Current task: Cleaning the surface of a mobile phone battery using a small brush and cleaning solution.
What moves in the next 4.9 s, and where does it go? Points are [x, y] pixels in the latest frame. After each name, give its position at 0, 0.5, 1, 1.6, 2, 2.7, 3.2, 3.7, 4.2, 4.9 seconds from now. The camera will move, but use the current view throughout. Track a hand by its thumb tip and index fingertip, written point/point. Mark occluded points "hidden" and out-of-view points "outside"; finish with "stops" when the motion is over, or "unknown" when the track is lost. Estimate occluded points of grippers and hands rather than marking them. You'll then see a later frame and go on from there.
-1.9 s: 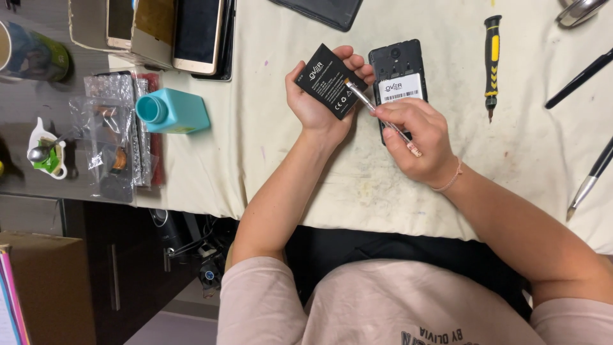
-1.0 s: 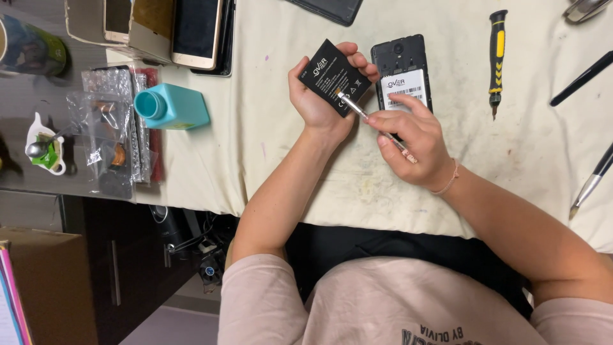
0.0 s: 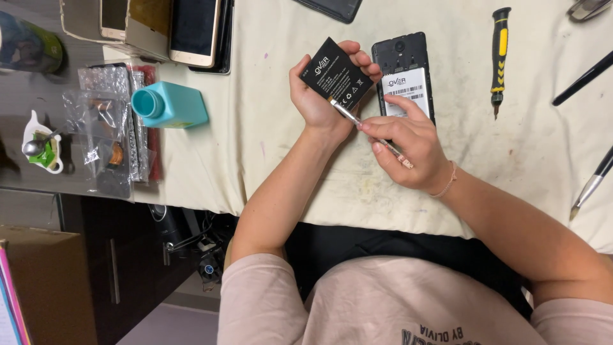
small brush with clear handle: [370, 131] [375, 127] [390, 108] [387, 113] [378, 124] [372, 132] [369, 133] [379, 120] [389, 108] [386, 112]
left hand: [308, 57]/[355, 49] [307, 57]/[356, 48] [308, 57]/[358, 48] [311, 60]/[363, 51] [310, 60]/[362, 55] [312, 59]/[361, 57] [313, 59]/[363, 57] [314, 60]/[364, 57] [315, 60]/[364, 57] [317, 59]/[369, 59]
right hand: [376, 139]/[367, 132] [383, 130]/[372, 123] [394, 119]/[387, 105] [394, 123]/[386, 109] [387, 131]/[377, 120] [378, 142]/[365, 133] [377, 139]/[367, 130] [389, 126]/[380, 114] [393, 120]/[386, 107] [391, 124]/[385, 112]

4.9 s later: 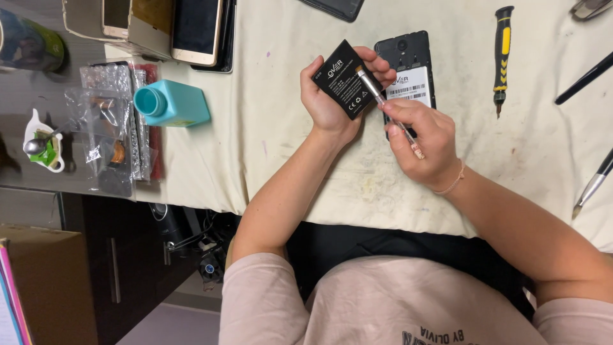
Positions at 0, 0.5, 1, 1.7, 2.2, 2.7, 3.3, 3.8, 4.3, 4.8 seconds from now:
small brush with clear handle: [389, 111] [372, 133] [376, 127] [378, 123] [389, 110] [393, 109] [389, 113] [385, 119] [374, 131] [376, 129]
right hand: [394, 123]/[388, 111] [383, 137]/[371, 127] [382, 137]/[370, 127] [383, 134]/[372, 122] [393, 125]/[386, 111] [400, 119]/[393, 105] [399, 121]/[393, 108] [388, 131]/[380, 118] [382, 139]/[371, 128] [384, 135]/[373, 124]

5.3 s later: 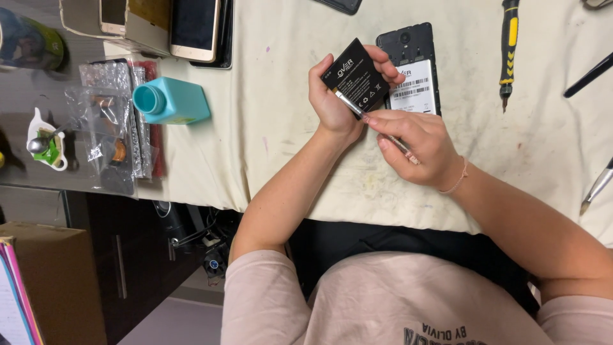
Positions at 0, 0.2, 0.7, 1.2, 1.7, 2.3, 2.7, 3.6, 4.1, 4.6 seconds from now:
small brush with clear handle: [375, 125] [385, 114] [397, 100] [398, 99] [376, 123] [381, 118] [381, 117] [398, 101] [386, 114] [377, 127]
left hand: [330, 56]/[383, 59] [331, 56]/[384, 58] [330, 53]/[372, 57] [310, 48]/[379, 43] [327, 56]/[373, 53] [331, 57]/[374, 57] [332, 56]/[373, 35] [336, 58]/[377, 50] [320, 50]/[378, 51] [328, 53]/[375, 54]
right hand: [384, 132]/[372, 120] [392, 124]/[385, 110] [403, 113]/[397, 97] [401, 115]/[394, 99] [386, 130]/[376, 117] [385, 131]/[376, 119] [389, 126]/[381, 112] [401, 118]/[395, 102] [395, 123]/[388, 110] [385, 139]/[375, 128]

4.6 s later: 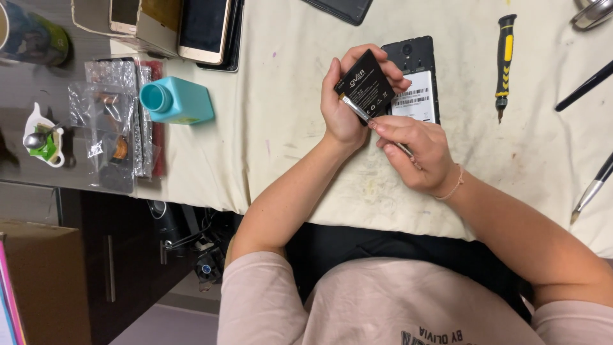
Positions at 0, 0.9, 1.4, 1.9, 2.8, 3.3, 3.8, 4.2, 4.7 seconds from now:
black phone battery: [365, 86] [364, 88] [366, 89] [368, 89] [369, 89] [369, 86] [357, 82] [394, 78] [347, 60]
small brush with clear handle: [380, 131] [404, 106] [399, 110] [388, 120] [385, 122] [406, 101] [423, 92] [461, 78] [413, 104]
left hand: [336, 58]/[381, 61] [337, 58]/[385, 57] [340, 58]/[387, 55] [341, 59]/[386, 58] [344, 59]/[387, 59] [346, 54]/[388, 57] [324, 54]/[360, 64] [405, 72]/[412, 45] [293, 42]/[366, 29]
right hand: [388, 143]/[379, 133] [408, 123]/[404, 108] [408, 123]/[403, 108] [396, 135]/[388, 123] [394, 133]/[387, 121] [408, 119]/[403, 103] [409, 125]/[405, 104] [419, 99]/[445, 109] [427, 119]/[414, 90]

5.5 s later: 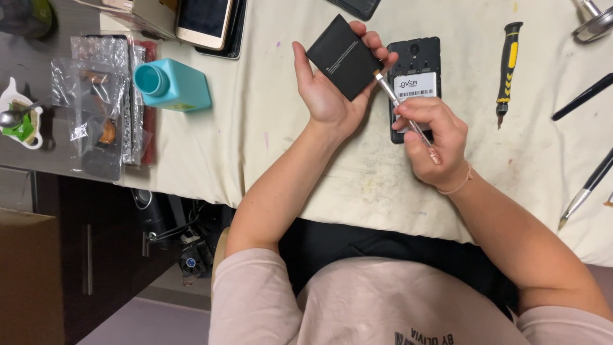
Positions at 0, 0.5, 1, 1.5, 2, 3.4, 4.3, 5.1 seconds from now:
small brush with clear handle: [407, 116] [384, 131] [384, 131] [398, 115] [407, 107] [387, 124] [389, 117] [406, 106]
left hand: [294, 41]/[360, 33] [298, 41]/[356, 32] [301, 40]/[360, 33] [303, 40]/[362, 34] [303, 41]/[362, 34] [303, 43]/[359, 34] [305, 43]/[359, 38] [314, 50]/[365, 40]
right hand: [408, 132]/[400, 115] [393, 141]/[379, 128] [394, 138]/[379, 125] [403, 129]/[390, 113] [411, 120]/[400, 102] [392, 139]/[378, 127] [395, 132]/[382, 118] [409, 121]/[397, 104]

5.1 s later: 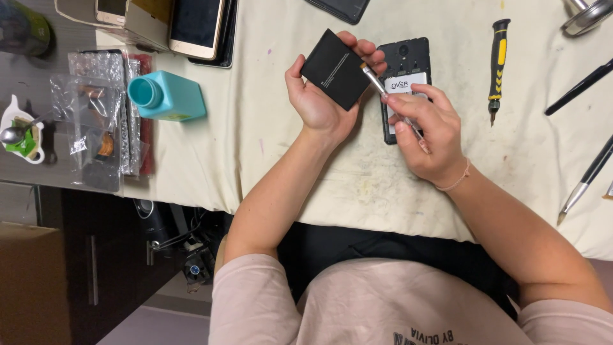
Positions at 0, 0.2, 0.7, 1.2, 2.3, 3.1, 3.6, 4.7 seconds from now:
small brush with clear handle: [395, 107] [393, 108] [378, 127] [376, 130] [386, 119] [388, 114] [375, 126] [390, 112]
left hand: [302, 57]/[351, 44] [302, 54]/[351, 46] [307, 55]/[352, 52] [309, 54]/[351, 56] [309, 50]/[372, 39] [311, 52]/[374, 44] [313, 52]/[372, 49] [316, 53]/[374, 50]
right hand: [399, 122]/[386, 106] [397, 123]/[386, 108] [389, 136]/[376, 123] [385, 139]/[369, 126] [395, 129]/[380, 116] [397, 122]/[387, 106] [382, 137]/[367, 125] [399, 120]/[388, 103]

